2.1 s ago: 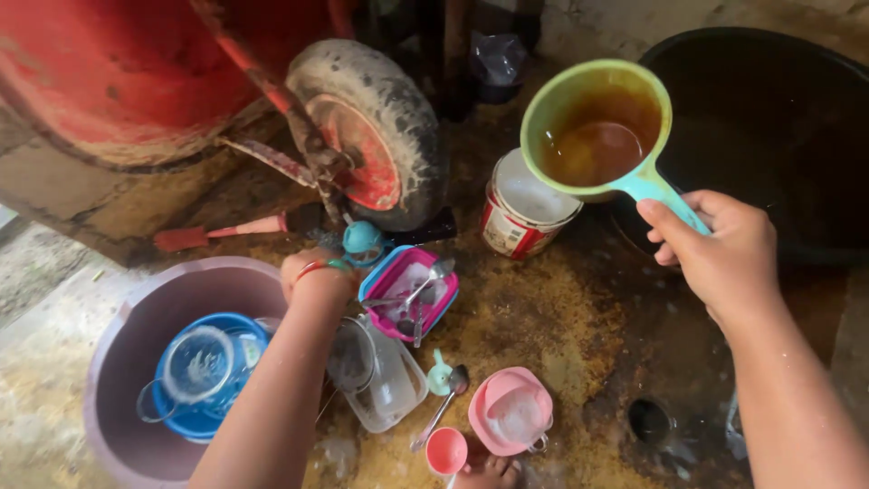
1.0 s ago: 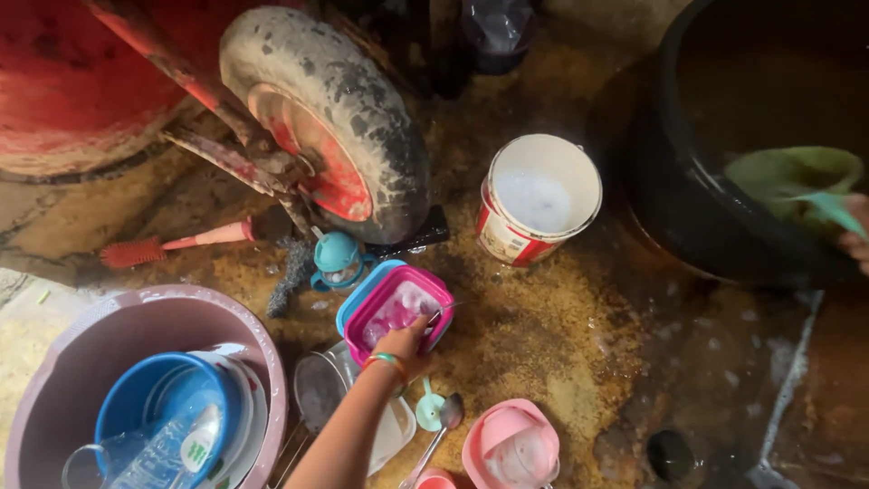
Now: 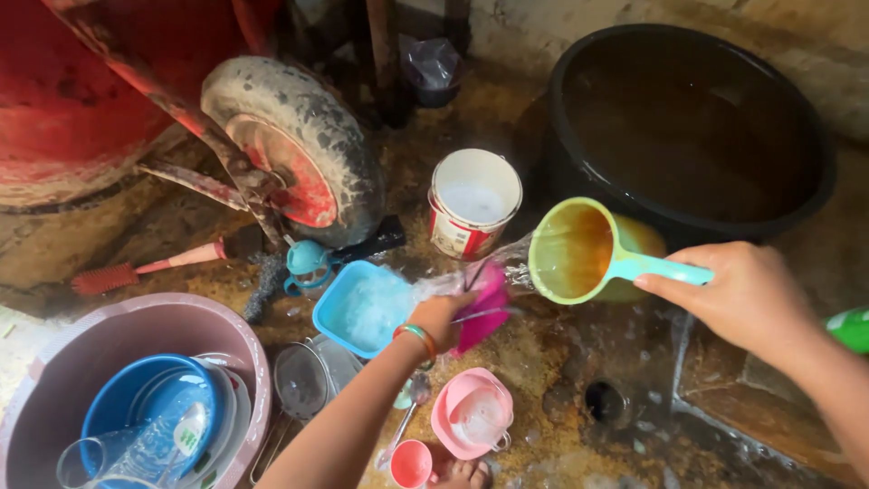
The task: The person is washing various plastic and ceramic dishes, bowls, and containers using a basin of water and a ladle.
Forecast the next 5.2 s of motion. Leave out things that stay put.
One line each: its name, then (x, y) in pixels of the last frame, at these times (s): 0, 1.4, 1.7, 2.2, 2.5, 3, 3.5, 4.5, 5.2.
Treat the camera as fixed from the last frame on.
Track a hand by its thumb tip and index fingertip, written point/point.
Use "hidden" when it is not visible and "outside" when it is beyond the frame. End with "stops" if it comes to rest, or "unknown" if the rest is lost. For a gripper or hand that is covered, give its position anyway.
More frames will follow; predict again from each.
green ladle with turquoise handle: (584, 251) (510, 111) (531, 116) (354, 182) (242, 240) (257, 242) (616, 108) (655, 161) (638, 245)
magenta plastic container with cutlery: (482, 304) (466, 287) (459, 255) (337, 302) (180, 365) (193, 361) stops
light blue square container: (367, 308) (367, 308) (367, 308) (367, 308) (367, 308) (367, 308) (368, 308) (533, 263) (508, 286)
left hand: (460, 329)/(481, 297) (449, 277)/(479, 259) (430, 249)/(444, 225) (323, 274)/(335, 253) (163, 357)/(168, 323) (189, 364)/(165, 379) (395, 367)/(398, 331) (531, 234)/(526, 231) (534, 297)/(548, 284)
right hand: (643, 283)/(661, 280) (591, 226)/(616, 178) (589, 193)/(619, 157) (409, 249)/(441, 233) (321, 297)/(353, 283) (339, 295)/(368, 283) (678, 185)/(672, 193) (759, 199)/(751, 198) (722, 277)/(729, 268)

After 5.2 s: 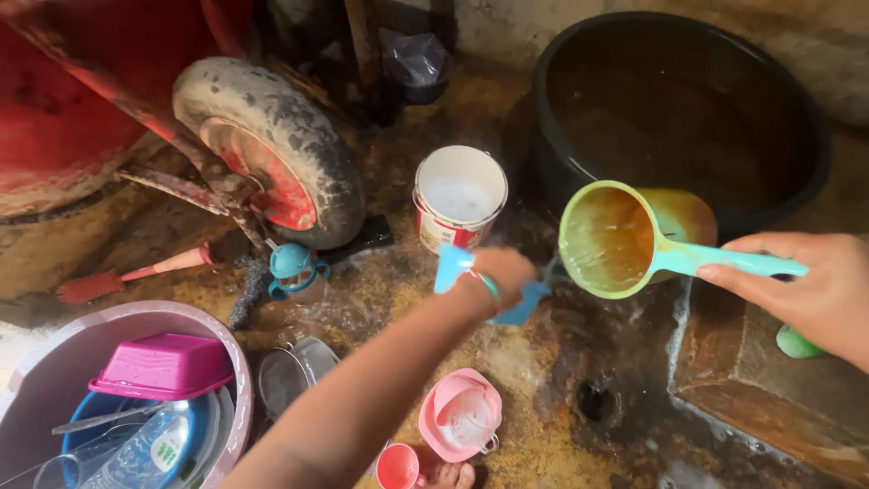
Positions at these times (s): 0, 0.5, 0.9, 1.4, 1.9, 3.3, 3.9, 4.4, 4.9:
green ladle with turquoise handle: (621, 239) (619, 216) (415, 251) (298, 269) (351, 306) (349, 206) (352, 228) (316, 257) (677, 79)
light blue square container: (489, 285) (488, 285) (369, 301) (113, 373) (100, 379) stops
metal mesh strainer: (284, 383) (284, 383) (284, 383) (284, 383) (303, 379) (308, 272) (223, 403) (212, 402) (212, 402)
clear rectangular container: (318, 360) (318, 360) (318, 360) (318, 360) (318, 360) (318, 360) (318, 360) (318, 360) (328, 418)
left hand: (519, 295)/(533, 281) (450, 258)/(449, 255) (325, 277)/(330, 282) (79, 433)/(78, 428) (345, 383)/(317, 353) (313, 227)/(306, 236) (202, 338)/(202, 323) (360, 466)/(376, 419) (340, 392)/(311, 409)
right hand: (707, 271)/(715, 261) (763, 234)/(751, 255) (531, 247)/(533, 247) (433, 254)/(444, 285) (438, 328)/(442, 310) (440, 325)/(456, 282) (434, 326)/(445, 283) (415, 341)/(421, 293) (689, 171)/(715, 171)

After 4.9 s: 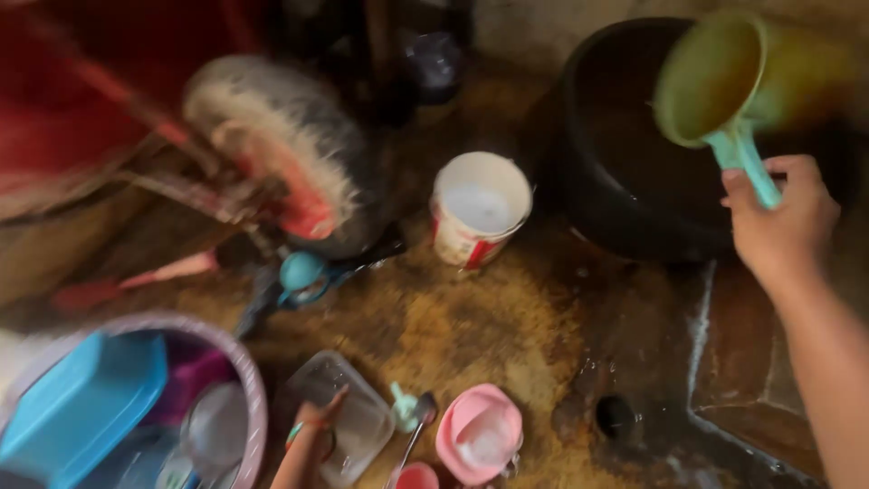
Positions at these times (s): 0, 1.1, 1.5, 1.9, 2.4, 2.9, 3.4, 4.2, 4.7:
green ladle with turquoise handle: (726, 79) (718, 140) (587, 324) (589, 356) (649, 237) (649, 298) (503, 280) (545, 281) (629, 325)
clear rectangular container: (339, 414) (467, 297) stops
small pink cup with handle: (417, 478) (457, 407) (483, 357) (510, 332) (568, 253) (475, 335) (197, 367) (53, 465) hidden
left hand: (349, 386)/(317, 402) (476, 428)/(437, 378) (500, 374)/(454, 350) (492, 326)/(494, 335) (563, 284)/(541, 233) (446, 289)/(480, 318) (487, 479)/(463, 445) (480, 473)/(476, 452) (558, 375)/(567, 360)
right hand: (732, 176)/(759, 177) (864, 240)/(848, 259) (732, 371)/(708, 387) (728, 400)/(718, 399) (797, 295)/(786, 285) (819, 344)/(797, 372) (680, 311)/(649, 334) (730, 334)/(689, 339) (733, 390)/(741, 364)

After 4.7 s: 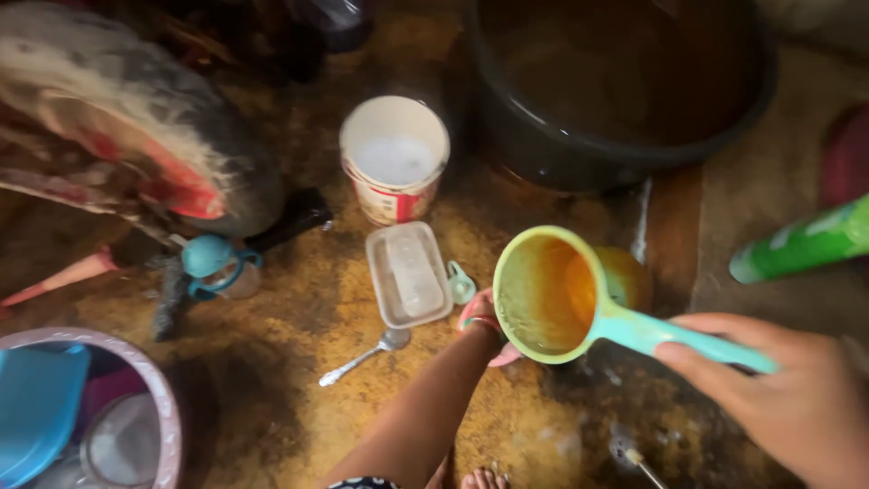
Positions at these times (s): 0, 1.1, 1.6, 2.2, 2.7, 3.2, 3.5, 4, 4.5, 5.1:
green ladle with turquoise handle: (557, 293) (668, 101) (659, 77) (601, 248) (624, 266) (631, 248) (667, 232) (543, 126) (391, 182) (276, 274)
small round pink bowl: hidden (499, 336) (489, 338) (503, 287) (469, 260) (485, 332) (501, 321) (454, 277) (397, 285) (144, 488)
clear glass mug: hidden hidden (495, 337) (517, 277) (527, 295) (545, 320) (563, 291) (493, 246) (396, 245) (147, 431)
left hand: (509, 342)/(518, 325) (476, 374)/(509, 379) (493, 375)/(517, 357) (519, 305)/(520, 296) (497, 306)/(489, 309) (514, 313)/(529, 315) (524, 280)/(539, 271) (460, 230)/(476, 218) (348, 260)/(356, 240) (100, 451)/(108, 442)
right hand: (661, 348)/(668, 317) (637, 139)/(665, 137) (758, 143)/(735, 161) (726, 290)/(728, 284) (709, 341)/(712, 314) (767, 322)/(763, 303) (750, 354)/(772, 309) (640, 206)/(658, 168) (440, 190)/(426, 205) (330, 263)/(323, 278)

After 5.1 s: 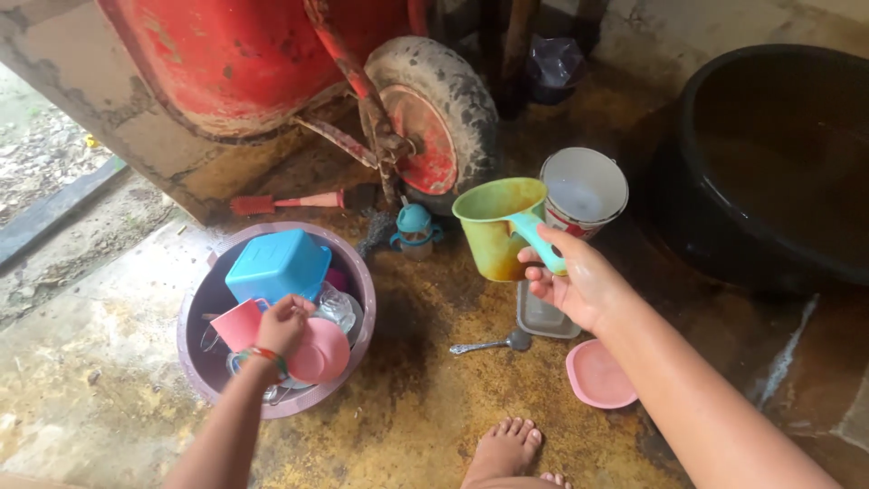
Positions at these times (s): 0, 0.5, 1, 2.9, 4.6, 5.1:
green ladle with turquoise handle: (500, 224) (527, 238) (577, 215) (826, 202) hidden hidden
translucent plastic bottle: (558, 280) (558, 280) (558, 280) (592, 316) (541, 303) (294, 265)
small round pink bowl: (316, 349) (347, 318) stops
clear glass mug: (334, 311) (343, 282) (342, 259) stops
left hand: (303, 311)/(310, 307) (339, 286)/(336, 264) (427, 280)/(422, 263) (595, 293)/(607, 320) (521, 273)/(541, 289) (322, 291)/(283, 245)
right hand: (543, 228)/(526, 240) (560, 243)/(547, 255) (636, 237)/(623, 249) outside unknown

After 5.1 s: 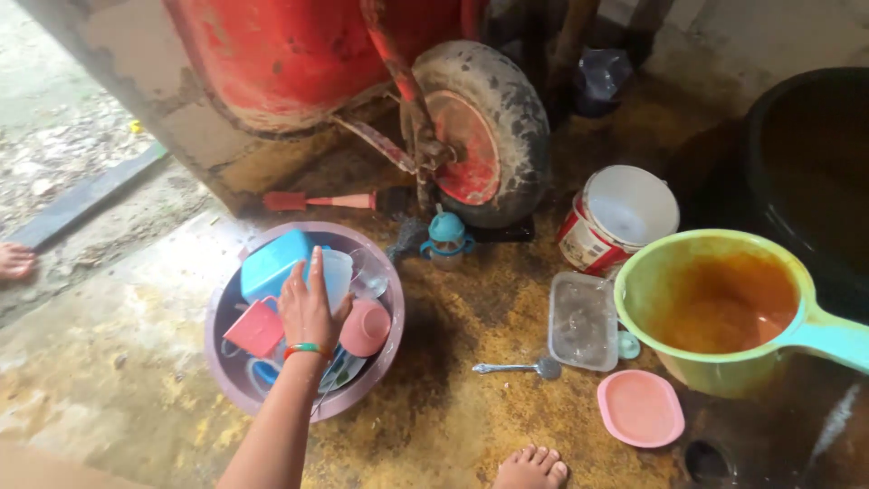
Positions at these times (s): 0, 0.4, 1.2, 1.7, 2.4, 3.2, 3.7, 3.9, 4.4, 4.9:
green ladle with turquoise handle: hidden hidden (798, 325) (737, 290) (695, 313) (671, 316) (670, 323) (667, 311) (642, 274) (630, 289)
clear rectangular container: (584, 321) (584, 321) (625, 346) (513, 270) (329, 279) (358, 305) (378, 268) (362, 270) (317, 253) (334, 275)
translucent plastic bottle: (330, 281) (418, 304) stops
left hand: (350, 298)/(314, 249) (568, 344)/(569, 330) (635, 303)/(622, 307) (580, 463)/(574, 448) (574, 476)/(564, 458) (573, 470)/(562, 453) (574, 476)/(565, 457) (574, 476)/(564, 456) (574, 482)/(573, 459) (573, 482)/(573, 464)

